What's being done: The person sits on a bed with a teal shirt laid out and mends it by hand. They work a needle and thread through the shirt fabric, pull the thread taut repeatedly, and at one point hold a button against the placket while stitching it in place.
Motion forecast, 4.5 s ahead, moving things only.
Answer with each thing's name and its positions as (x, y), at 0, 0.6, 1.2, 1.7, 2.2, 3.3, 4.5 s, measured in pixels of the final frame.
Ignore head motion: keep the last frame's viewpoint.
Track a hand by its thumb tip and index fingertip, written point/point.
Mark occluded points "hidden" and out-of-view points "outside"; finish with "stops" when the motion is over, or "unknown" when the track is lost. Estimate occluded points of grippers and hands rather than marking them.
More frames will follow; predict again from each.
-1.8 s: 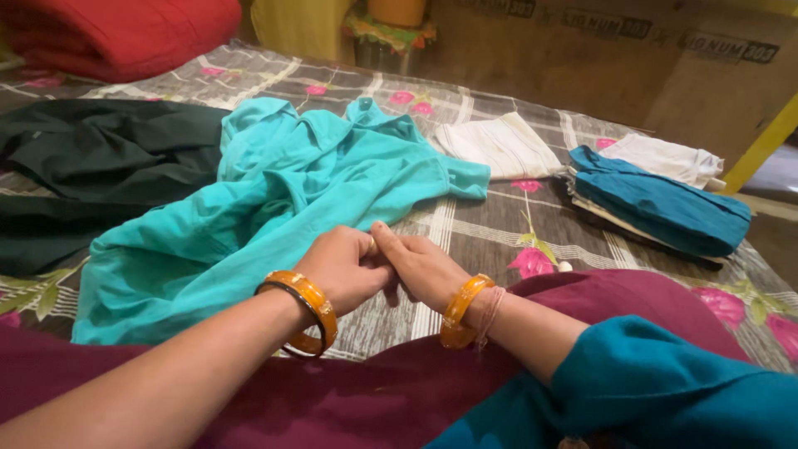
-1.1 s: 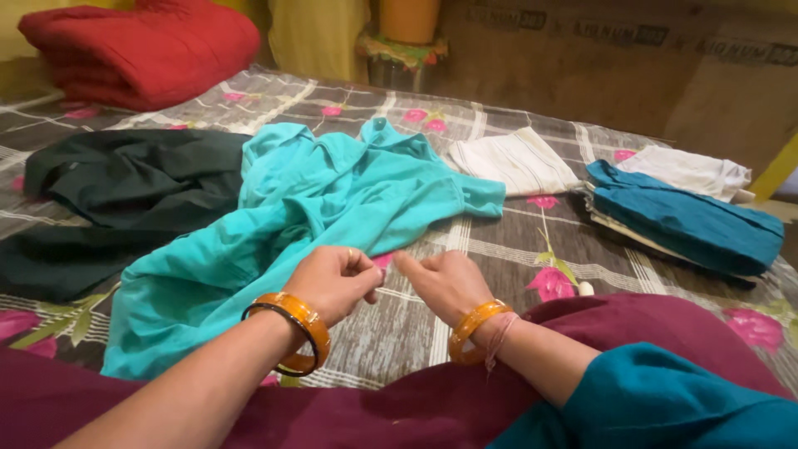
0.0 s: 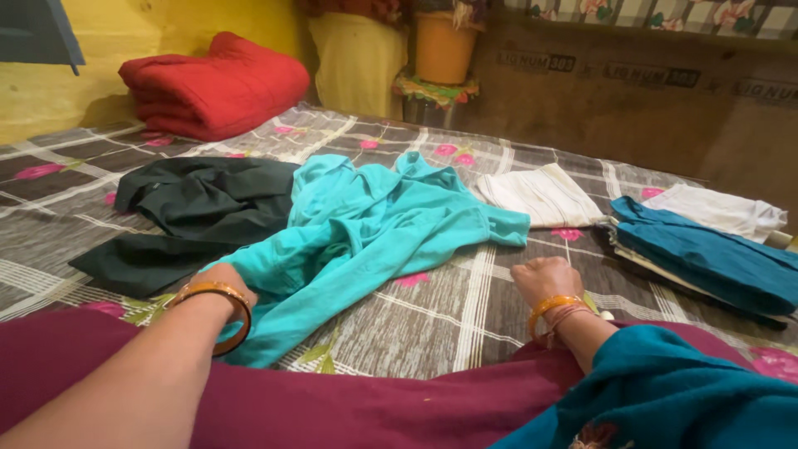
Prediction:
needle with thin white thread: (511, 269) (510, 272) (445, 277) (393, 289) (388, 293) (409, 224) (432, 295)
left hand: (258, 291)/(247, 282) (406, 324)/(408, 284) (372, 292)/(367, 301) (407, 313)/(404, 308) (400, 306)/(398, 315) (376, 186)/(372, 185) (435, 311)/(426, 302)
right hand: (517, 268)/(523, 271) (516, 268)/(520, 271) (512, 264)/(522, 270) (405, 274)/(399, 277) (395, 291)/(412, 319) (435, 244)/(436, 268) (432, 276)/(447, 295)

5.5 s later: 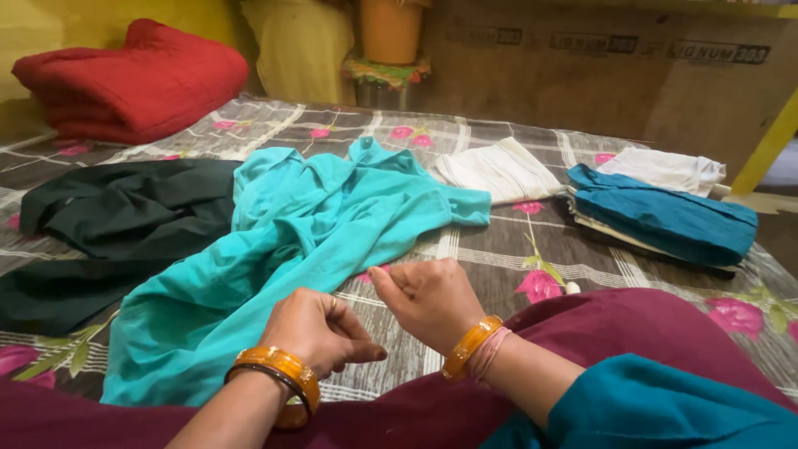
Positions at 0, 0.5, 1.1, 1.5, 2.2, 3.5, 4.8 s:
needle with thin white thread: (377, 306) (381, 284) (329, 298) (334, 298) (357, 310) (359, 301) (350, 295)
left hand: (378, 353)/(357, 352) (359, 284)/(367, 282) (284, 266)/(292, 265) (301, 256)/(301, 253) (351, 312)/(356, 304) (350, 327)/(348, 314) (347, 301)/(335, 279)
right hand: (375, 274)/(402, 297) (381, 288)/(374, 301) (354, 304)/(351, 317) (357, 307)/(352, 320) (369, 310)/(372, 306) (375, 296)/(394, 321) (357, 291)/(388, 314)

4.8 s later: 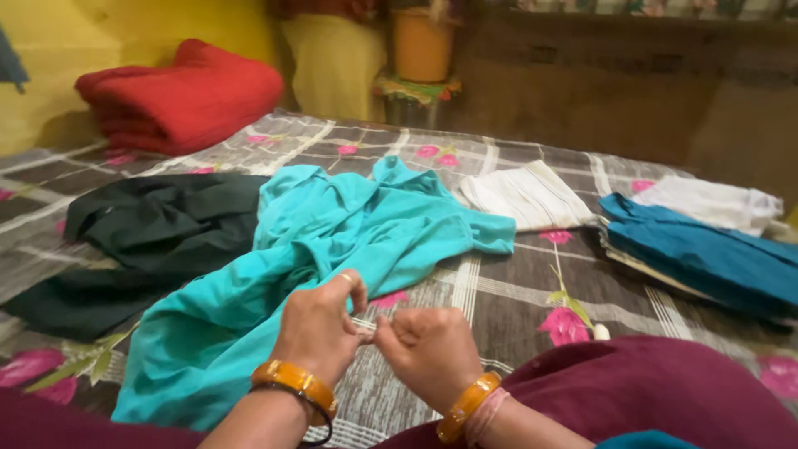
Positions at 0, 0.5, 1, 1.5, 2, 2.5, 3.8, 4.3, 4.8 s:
needle with thin white thread: (370, 324) (406, 330) (408, 335) (412, 323) (408, 328) (395, 302) (421, 305) (423, 309) (412, 314)
left hand: (368, 328)/(357, 306) (398, 357)/(379, 334) (397, 361)/(384, 348) (387, 352)/(376, 342) (344, 364)/(337, 362) (300, 309)/(287, 319) (374, 363)/(377, 365) (383, 367)/(381, 376) (373, 359)/(366, 366)
right hand: (377, 321)/(408, 347) (408, 313)/(427, 339) (410, 318)/(432, 346) (425, 308)/(439, 334) (438, 299)/(452, 330) (450, 298)/(459, 314) (453, 256)/(472, 291) (452, 257)/(470, 291) (443, 262)/(459, 285)

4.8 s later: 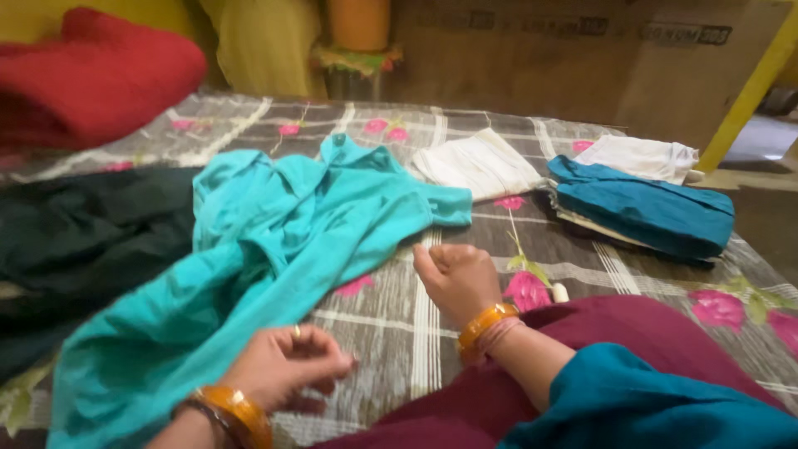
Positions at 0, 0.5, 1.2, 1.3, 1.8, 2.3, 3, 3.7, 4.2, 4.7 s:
needle with thin white thread: (389, 297) (389, 299) (372, 311) (375, 317) (397, 311) (342, 287) (348, 294) (341, 309) (342, 314) (335, 313)
left hand: (352, 349)/(345, 357) (347, 358)/(335, 363) (385, 342)/(393, 320) (388, 346)/(393, 349) (384, 380)/(394, 380) (296, 276)/(308, 270) (337, 314)/(338, 301) (354, 352)/(337, 345) (350, 353)/(338, 347) (347, 360)/(315, 342)
right hand: (417, 239)/(434, 261) (414, 245)/(436, 274) (367, 297)/(385, 319) (369, 295)/(397, 318) (402, 261)/(431, 289) (368, 296)/(393, 318) (364, 287)/(397, 317) (351, 299)/(386, 326) (351, 305)/(386, 332) (345, 315)/(383, 341)

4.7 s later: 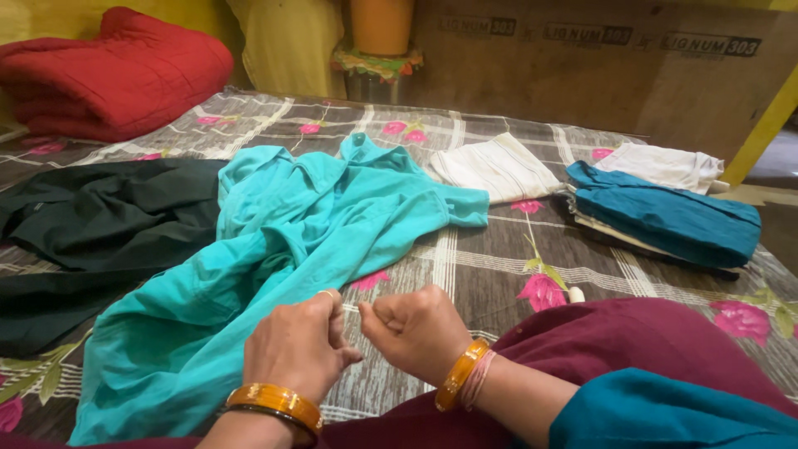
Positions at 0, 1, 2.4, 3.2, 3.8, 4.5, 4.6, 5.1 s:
needle with thin white thread: (352, 307) (353, 309) (366, 305) (365, 318) (349, 311) (354, 330) (352, 332) (358, 330)
left hand: (360, 353)/(331, 333) (352, 370)/(342, 344) (350, 326)/(338, 326) (347, 339)/(332, 348) (323, 299)/(309, 314) (323, 331)/(318, 335) (324, 334)/(319, 335) (323, 345)/(316, 344)
right hand: (362, 309)/(397, 335) (362, 307)/(390, 330) (383, 293)/(404, 320) (400, 300)/(414, 313) (383, 312)/(406, 328) (383, 325)/(407, 343) (380, 324)/(404, 342) (385, 319)/(406, 333)

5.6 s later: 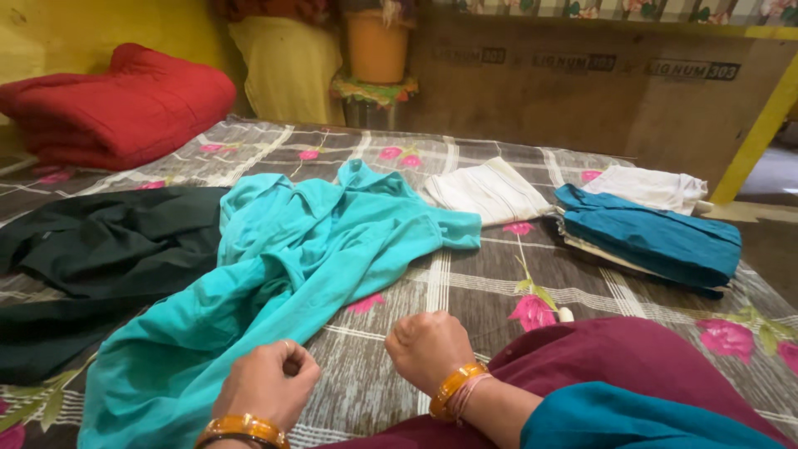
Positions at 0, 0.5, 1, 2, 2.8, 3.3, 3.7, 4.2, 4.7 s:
needle with thin white thread: (353, 352) (344, 355) (339, 370) (349, 348) (295, 357) (304, 359) (354, 288) (350, 289) (333, 317)
left hand: (312, 367)/(303, 372) (302, 353)/(293, 363) (293, 359)/(283, 371) (291, 364)/(285, 364) (298, 361)/(288, 366) (309, 359)/(302, 366) (368, 318)/(361, 304) (334, 287)/(327, 285) (235, 311)/(229, 315)
right hand: (390, 337)/(407, 350) (391, 348)/(403, 325) (387, 383)/(408, 383) (404, 336)/(419, 349) (432, 251)/(458, 219) (534, 154)/(507, 172) (361, 274)/(345, 302) (371, 298)/(368, 311) (417, 300)/(414, 308)

